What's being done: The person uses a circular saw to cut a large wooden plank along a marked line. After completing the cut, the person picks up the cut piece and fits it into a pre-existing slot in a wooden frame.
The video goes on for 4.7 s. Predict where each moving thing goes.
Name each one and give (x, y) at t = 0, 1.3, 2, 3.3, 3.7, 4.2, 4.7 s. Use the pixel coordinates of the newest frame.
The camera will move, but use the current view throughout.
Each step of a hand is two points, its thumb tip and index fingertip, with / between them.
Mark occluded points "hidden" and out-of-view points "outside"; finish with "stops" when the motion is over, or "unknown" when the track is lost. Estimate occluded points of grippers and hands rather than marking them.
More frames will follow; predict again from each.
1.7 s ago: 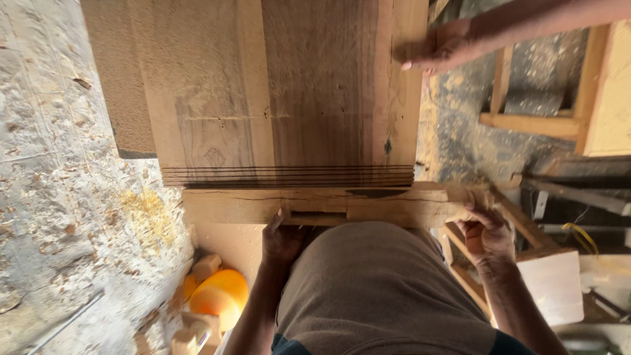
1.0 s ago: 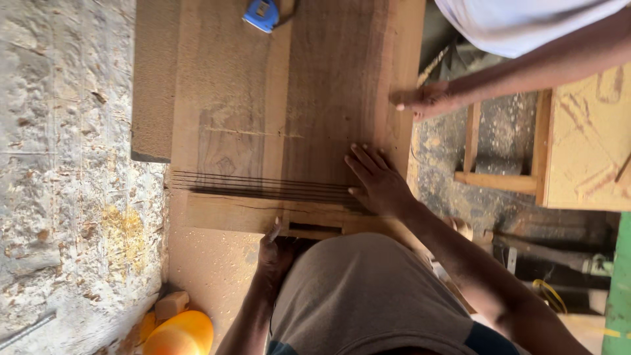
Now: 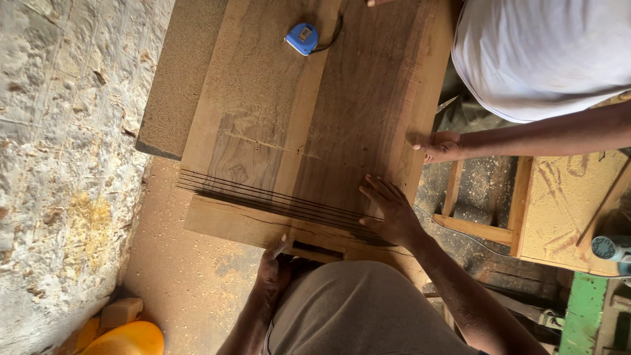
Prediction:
slotted wooden post with turned end: (323, 240) (316, 250) (318, 236) (309, 232) (309, 232) (313, 234) (311, 239)
left hand: (283, 237)/(293, 232) (276, 250)/(281, 245) (281, 237)/(290, 231) (275, 228)/(273, 220) (275, 232)/(276, 222) (276, 232)/(278, 222) (270, 237)/(274, 226)
right hand: (361, 223)/(362, 187) (366, 198)/(382, 163) (429, 254)/(437, 232) (420, 267)/(421, 241) (424, 264)/(424, 240) (417, 264)/(421, 243) (408, 269)/(415, 246)

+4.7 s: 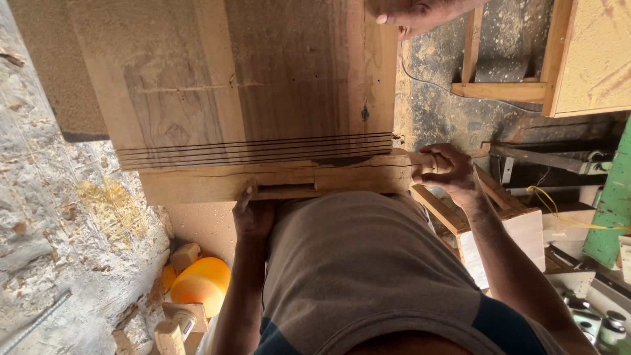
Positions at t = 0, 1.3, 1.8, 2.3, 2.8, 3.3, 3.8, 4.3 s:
slotted wooden post with turned end: (296, 178) (291, 188) (290, 190) (291, 188) (293, 186) (305, 189) (300, 194) (297, 188)
left hand: (250, 190)/(254, 175) (241, 204)/(248, 183) (239, 206)/(246, 183) (240, 204)/(247, 183) (243, 201)/(248, 181) (252, 209)/(255, 200) (255, 211)/(256, 197) (251, 205)/(254, 197)
right hand: (415, 181)/(421, 152) (408, 192)/(414, 160) (405, 196)/(414, 163) (407, 194)/(417, 161) (411, 190)/(418, 159) (431, 200)/(432, 180) (435, 201)/(437, 175) (439, 195)/(442, 171)

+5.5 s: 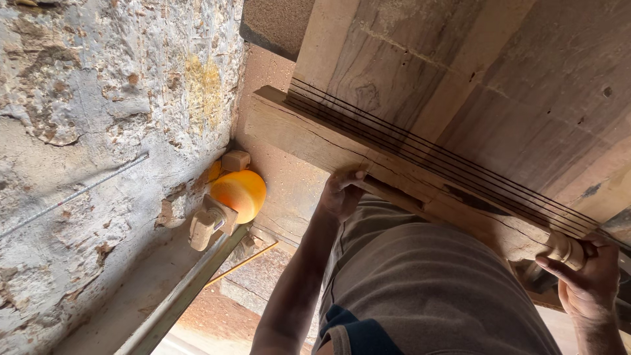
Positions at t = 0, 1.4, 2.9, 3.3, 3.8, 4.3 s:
slotted wooden post with turned end: (404, 177) (413, 170) (447, 187) (448, 188) (433, 180) (415, 156)
left hand: (362, 175)/(367, 170) (372, 170)/(377, 158) (404, 190)/(401, 176) (403, 190)/(409, 179) (394, 172)/(399, 166) (386, 168)/(384, 147)
right hand: (546, 266)/(573, 246) (549, 251)/(565, 230) (581, 233)/(588, 233) (587, 238)/(584, 239) (568, 231)/(578, 237) (555, 205)/(556, 197)

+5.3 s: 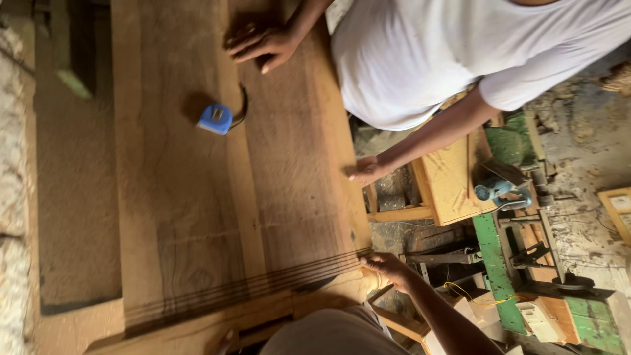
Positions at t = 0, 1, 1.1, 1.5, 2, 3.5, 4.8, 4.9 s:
slotted wooden post with turned end: (271, 311) (269, 311) (268, 312) (264, 306) (267, 314) (264, 348) (265, 341) (264, 339)
left hand: (232, 306)/(230, 299) (230, 305)/(227, 294) (228, 309)/(225, 298) (225, 328)/(229, 313) (226, 340)/(224, 321) outside outside/(233, 352) outside/(233, 352)
right hand: (362, 260)/(361, 260) (363, 262)/(362, 261) (362, 262)/(361, 260) (361, 253)/(363, 250) (361, 280)/(360, 268) (368, 334)/(359, 298) (364, 325)/(358, 288) (364, 324)/(358, 288)

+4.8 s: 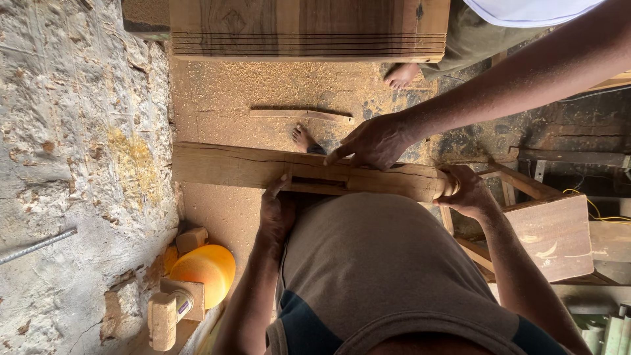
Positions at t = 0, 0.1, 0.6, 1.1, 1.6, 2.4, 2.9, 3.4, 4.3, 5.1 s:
slotted wooden post with turned end: (323, 173) (323, 172) (326, 170) (325, 171) (325, 175) (321, 172) (321, 175) (323, 175) (323, 128) (312, 131)
left hand: (286, 177)/(292, 167) (286, 177)/(293, 167) (287, 176)/(289, 165) (291, 179)/(291, 170) (287, 189)/(293, 170) (280, 182)/(282, 164) (278, 185)/(284, 170) (280, 187)/(284, 166) (273, 135)/(279, 124) (265, 141)/(268, 127)
right hand: (431, 204)/(440, 167) (432, 203)/(440, 168) (434, 203)/(444, 167) (437, 200)/(447, 165) (437, 196)/(443, 159) (391, 69)/(389, 56) (433, 169)/(433, 162) (468, 164)/(460, 157) (469, 130)/(471, 125) (452, 125)/(449, 115)

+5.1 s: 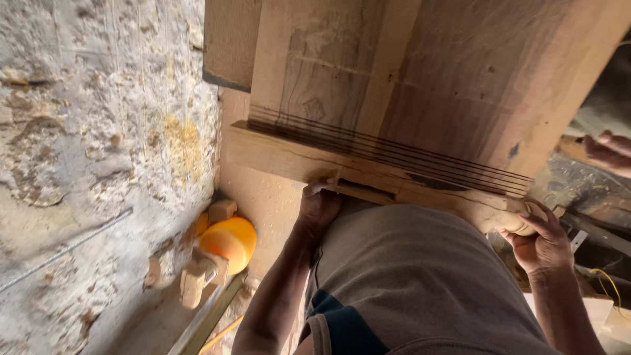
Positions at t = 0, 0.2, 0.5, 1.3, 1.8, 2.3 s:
left hand: (331, 182)/(334, 167) (331, 183)/(331, 175) (331, 182)/(331, 172) (333, 171)/(340, 158) (326, 166)/(331, 150) (318, 175)/(322, 154)
right hand: (525, 211)/(522, 194) (527, 212)/(526, 194) (523, 215)/(524, 198) (524, 212)/(528, 197) (515, 208)/(522, 189) (508, 219)/(516, 201)

